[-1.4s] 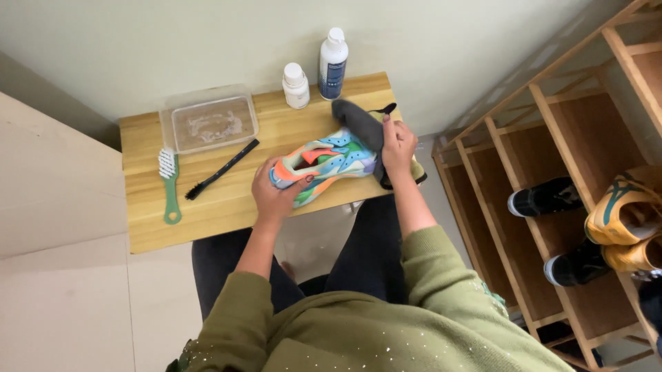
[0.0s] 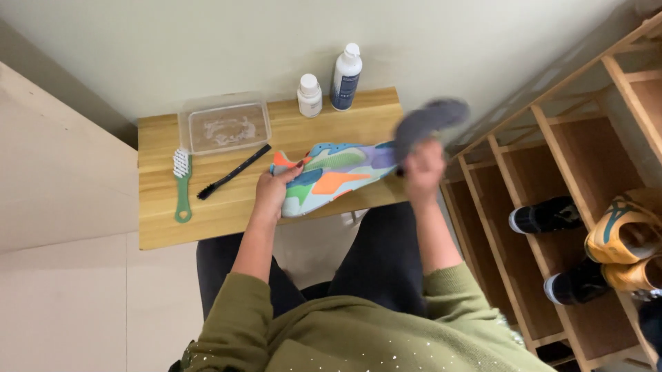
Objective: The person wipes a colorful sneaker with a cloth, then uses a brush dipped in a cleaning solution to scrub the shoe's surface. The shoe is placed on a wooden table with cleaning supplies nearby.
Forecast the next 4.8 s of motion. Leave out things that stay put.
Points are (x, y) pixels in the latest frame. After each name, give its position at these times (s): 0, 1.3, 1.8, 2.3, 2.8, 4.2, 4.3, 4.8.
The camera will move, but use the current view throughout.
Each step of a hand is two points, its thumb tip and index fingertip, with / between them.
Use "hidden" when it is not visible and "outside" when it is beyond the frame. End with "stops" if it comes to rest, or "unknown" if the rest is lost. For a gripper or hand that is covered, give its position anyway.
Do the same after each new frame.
multicolored sneaker: (336, 174) (338, 170) (341, 166) (358, 172) (347, 174) (348, 184) stops
olive and gray cloth: (424, 126) (446, 203) (340, 209) (381, 195) (398, 189) (385, 186) (376, 187) (368, 198)
left hand: (312, 166)/(301, 170) (305, 169)/(294, 174) (307, 174)/(295, 177) (324, 184)/(308, 182) (319, 191)/(302, 173) (321, 213)/(336, 209) stops
right hand: (415, 154)/(413, 151) (470, 166)/(466, 169) (342, 202)/(341, 186) (384, 185)/(384, 171) (400, 179)/(401, 165) (390, 175)/(387, 165) (376, 187)/(371, 179) (367, 199)/(360, 189)

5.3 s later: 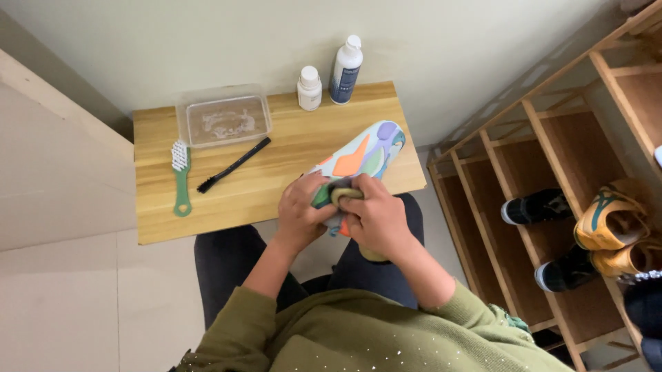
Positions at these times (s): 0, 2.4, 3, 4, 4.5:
multicolored sneaker: (358, 165) (339, 158) (341, 151) (341, 153) (343, 160)
olive and gray cloth: (350, 205) (404, 157) (362, 172) (356, 204) (374, 193)
left hand: (330, 203)/(337, 208) (592, 288)/(583, 272) (330, 164)/(334, 148) (301, 163)/(305, 161) (327, 209)/(336, 187)
right hand: (353, 213)/(342, 202) (410, 144)/(416, 131) (371, 168)/(368, 159) (362, 189)/(359, 179) (382, 183)/(382, 171)

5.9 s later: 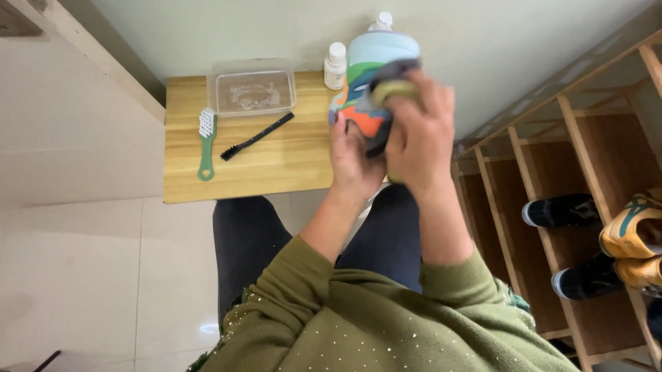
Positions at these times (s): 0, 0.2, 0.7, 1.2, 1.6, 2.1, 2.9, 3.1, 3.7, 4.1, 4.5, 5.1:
multicolored sneaker: (367, 77) (374, 79) (375, 82) (367, 116) (339, 132) (343, 142) (308, 145) (348, 150) (384, 128) (364, 151) (355, 156) (352, 149)
olive and gray cloth: (389, 100) (370, 151) (384, 161) (436, 131) (388, 141) (385, 138) (379, 163) (412, 142) (425, 223) (412, 173) (388, 124) (405, 131)
left hand: (331, 108)/(370, 94) (324, 108)/(363, 108) (317, 113)/(363, 103) (315, 143)/(346, 125) (328, 148)/(331, 140) (322, 145)/(333, 137) (264, 126)/(288, 130) (308, 139)/(325, 134) (377, 222)/(369, 168) (353, 181)/(333, 187) (346, 178)/(330, 185) (339, 168)/(340, 173)
right hand: (398, 116)/(387, 115) (385, 158)/(369, 162) (395, 164)/(380, 165) (449, 114)/(449, 113) (398, 143)/(392, 132) (381, 150)/(371, 153) (386, 159)/(379, 148) (411, 152)/(414, 139) (417, 200)/(378, 163) (405, 158)/(411, 151) (385, 141)/(381, 142) (399, 120)/(398, 114)

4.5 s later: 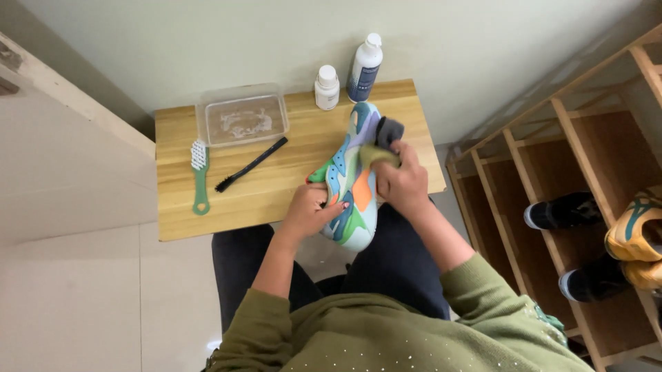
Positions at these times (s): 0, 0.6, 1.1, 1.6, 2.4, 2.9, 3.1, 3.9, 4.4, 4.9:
multicolored sneaker: (352, 178) (348, 167) (343, 178) (347, 172) (350, 166) (351, 170) (351, 175) (340, 181) (337, 184) (342, 183)
olive and gray cloth: (383, 147) (401, 151) (377, 131) (395, 133) (402, 147) (429, 155) (426, 155) (401, 139) (396, 137) (412, 149)
left hand: (344, 205)/(329, 213) (337, 192)/(337, 197) (352, 209)/(356, 211) (344, 203)/(350, 208) (350, 170)/(323, 132) (341, 174)/(336, 158) (352, 189)/(340, 160) (354, 196)/(342, 167) (354, 198)/(347, 167) (355, 204)/(340, 173)
right hand: (381, 164)/(377, 165) (393, 141)/(392, 134) (379, 143)/(373, 139) (399, 138)/(394, 133) (397, 142)/(405, 135) (437, 142)/(445, 136) (418, 152)/(424, 149) (389, 160)/(383, 159) (388, 160)/(379, 159) (406, 153)/(401, 147)

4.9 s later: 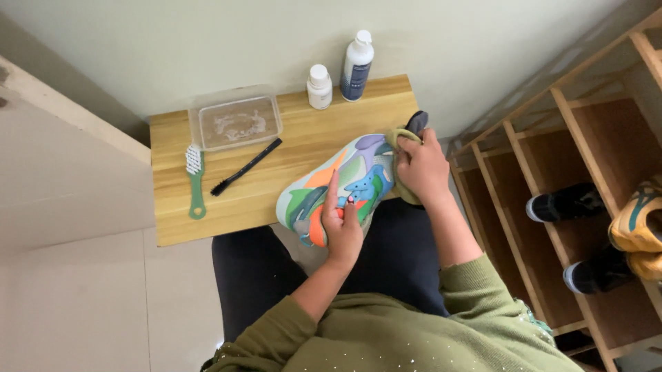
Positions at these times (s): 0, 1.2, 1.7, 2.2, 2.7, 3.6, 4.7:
multicolored sneaker: (337, 186) (340, 170) (342, 169) (333, 167) (329, 168) stops
olive and gray cloth: (408, 148) (402, 146) (397, 163) (376, 167) (362, 161) (374, 175) (359, 179)
left hand: (350, 207)/(334, 176) (328, 162)/(315, 138) (328, 162)/(315, 140) (325, 154)/(303, 139) (334, 172)/(294, 133) (335, 171)/(298, 132) (319, 212)/(293, 165)
right hand: (402, 153)/(396, 146) (395, 142)/(395, 138) (383, 171)/(386, 159) (379, 162)/(379, 154) (361, 163)/(351, 158) (373, 174)/(361, 167) (338, 193)/(349, 170)

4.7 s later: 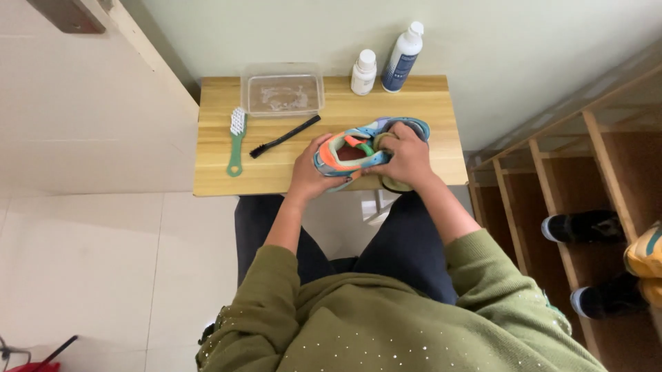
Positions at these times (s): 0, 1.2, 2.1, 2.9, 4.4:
multicolored sneaker: (364, 148) (368, 145) (368, 131) (399, 114) outside
olive and gray cloth: (391, 157) (491, 103) (443, 122) stops
left hand: (351, 181)/(332, 134) (348, 177)/(332, 138) (334, 148)/(331, 146) (377, 196)/(368, 170) (518, 173)/(502, 130)
right hand: (368, 170)/(382, 150) (528, 78)/(512, 76) (384, 135)/(431, 105) (433, 146)/(389, 133) (624, 167)/(605, 162)

